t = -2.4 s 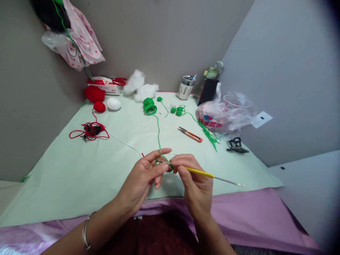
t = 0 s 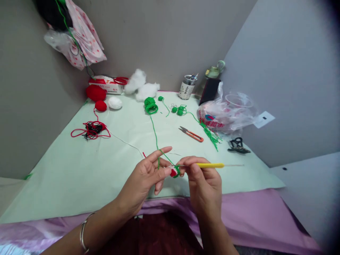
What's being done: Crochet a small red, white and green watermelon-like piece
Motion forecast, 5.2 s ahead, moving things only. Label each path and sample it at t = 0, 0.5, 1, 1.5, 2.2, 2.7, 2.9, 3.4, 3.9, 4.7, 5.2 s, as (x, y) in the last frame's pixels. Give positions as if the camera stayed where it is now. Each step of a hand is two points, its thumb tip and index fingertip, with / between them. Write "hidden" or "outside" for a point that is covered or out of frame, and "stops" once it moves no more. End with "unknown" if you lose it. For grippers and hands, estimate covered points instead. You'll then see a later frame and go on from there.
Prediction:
yellow-handled crochet hook: (209, 166) (202, 204) (208, 180) (206, 171) (186, 205) (195, 199) (217, 180) (213, 167) (218, 180) (211, 169) (199, 200)
red, white and green crochet piece: (175, 171) (167, 168) (172, 170) (175, 169) (172, 167) (169, 166) (168, 166) (172, 170) (169, 167) (175, 169) (169, 170)
left hand: (177, 166)/(172, 148) (174, 168)/(168, 148) (177, 164)/(173, 150) (177, 165)/(176, 154) (176, 165)/(172, 149) (177, 165)/(175, 151) (173, 162)/(173, 153) (174, 164)/(174, 154) (173, 162)/(173, 151) (177, 166)/(177, 156) (176, 168)/(173, 154)
right hand: (189, 162)/(183, 164) (177, 178)/(167, 173) (182, 169)/(175, 168) (184, 163)/(177, 165) (175, 175)/(167, 169) (178, 172)/(170, 167) (189, 168)/(181, 166) (194, 163)/(184, 166) (190, 168)/(180, 168) (189, 162)/(180, 163) (177, 179)/(168, 173)

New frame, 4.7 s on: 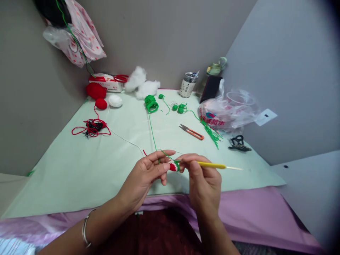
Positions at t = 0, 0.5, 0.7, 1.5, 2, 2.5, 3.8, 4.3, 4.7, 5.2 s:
yellow-handled crochet hook: (210, 165) (198, 196) (190, 201) (204, 173) (211, 187) (210, 171) (187, 198) (183, 198) (207, 171) (206, 189)
red, white and green crochet piece: (174, 166) (169, 166) (169, 167) (173, 168) (170, 166) (175, 168) hidden hidden (172, 168) (167, 165)
right hand: (188, 159)/(180, 160) (176, 175)/(167, 169) (178, 172)/(170, 165) (183, 163)/(176, 163) (183, 172)/(173, 167) (186, 161)/(177, 163) (176, 172)/(167, 167) (173, 171)/(166, 164) (183, 162)/(175, 162) (180, 173)/(170, 169)

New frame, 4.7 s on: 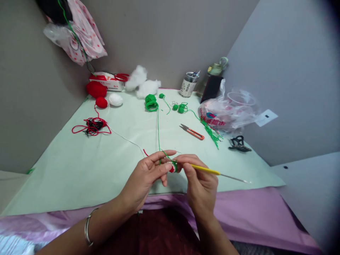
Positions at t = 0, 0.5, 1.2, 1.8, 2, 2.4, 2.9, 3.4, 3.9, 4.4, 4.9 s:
yellow-handled crochet hook: (208, 170) (207, 188) (185, 197) (209, 160) (216, 178) (215, 169) (219, 170) (214, 167) (213, 167) (208, 160) (211, 166)
red, white and green crochet piece: (173, 167) (168, 164) (171, 165) (173, 166) (171, 165) (171, 166) (167, 161) (170, 167) stops
right hand: (184, 161)/(176, 161) (181, 173)/(171, 168) (174, 171)/(167, 164) (195, 158)/(184, 160) (187, 167)/(177, 165) (192, 164)/(181, 165) (193, 162)/(183, 162) (192, 164)/(181, 163) (190, 162)/(180, 160) (194, 159)/(183, 162) (191, 161)/(181, 162)

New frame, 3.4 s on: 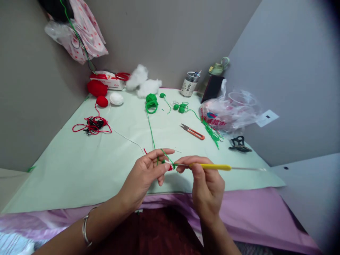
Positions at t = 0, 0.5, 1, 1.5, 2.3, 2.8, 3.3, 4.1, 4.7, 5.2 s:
yellow-handled crochet hook: (215, 167) (214, 167) (209, 160) (212, 166) (220, 169) (222, 173) (223, 174) (219, 176) (218, 176) (225, 177)
left hand: (175, 161)/(174, 152) (178, 164)/(176, 151) (177, 164)/(175, 149) (178, 164)/(176, 151) (176, 163)/(174, 161) (178, 163)/(173, 162) (178, 163)/(173, 163) (179, 165)/(174, 164) (180, 166)/(175, 161) (177, 164)/(174, 162)
right hand: (193, 163)/(182, 163) (191, 161)/(181, 160) (195, 159)/(184, 161) (192, 161)/(182, 161) (197, 164)/(186, 163) (197, 165)/(186, 165) (197, 166)/(187, 166) (191, 166)/(181, 166) (193, 163)/(183, 162) (200, 167)/(188, 167)

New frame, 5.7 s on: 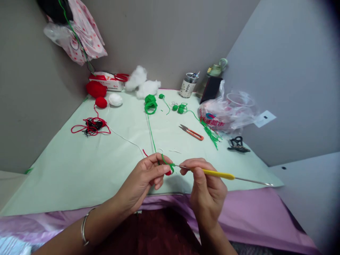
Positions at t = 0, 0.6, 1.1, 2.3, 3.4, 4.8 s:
yellow-handled crochet hook: (220, 175) (229, 183) (223, 183) (218, 175) (210, 172) (190, 198)
left hand: (175, 165)/(171, 164) (178, 165)/(173, 164) (177, 166)/(172, 164) (175, 165)/(172, 151) (175, 162)/(175, 154) (176, 164)/(175, 150)
right hand: (195, 166)/(184, 168) (201, 171)/(190, 169) (193, 172)/(184, 171) (193, 169)/(182, 168) (187, 164)/(179, 165) (175, 171)/(168, 165)

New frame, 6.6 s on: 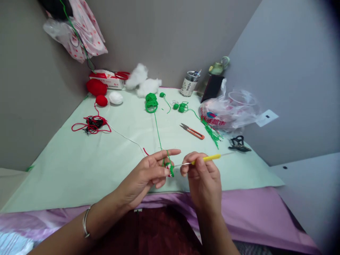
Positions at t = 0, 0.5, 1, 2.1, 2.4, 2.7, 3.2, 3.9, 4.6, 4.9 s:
yellow-handled crochet hook: (207, 159) (210, 165) (217, 164) (214, 172) (190, 196) (207, 170) (210, 161) (213, 185) (197, 212) (206, 175)
red, white and green crochet piece: (169, 171) (177, 169) (173, 170) (175, 167) (175, 168) (174, 169) (174, 170) (171, 169) (168, 165) (170, 165)
left hand: (176, 171)/(181, 151) (176, 162)/(179, 153) (172, 164)/(176, 153) (175, 162)/(176, 148) (177, 162)/(178, 150) (176, 162)/(176, 150) (174, 165)/(175, 152) (169, 166)/(171, 151) (169, 162)/(167, 145) (172, 165)/(171, 148)
right hand: (197, 156)/(188, 161) (190, 161)/(182, 163) (198, 161)/(187, 163) (190, 162)/(180, 164) (178, 171)/(171, 164) (187, 162)/(179, 164) (195, 159)/(183, 162) (185, 173)/(175, 172) (175, 176)/(167, 175) (182, 164)/(173, 165)

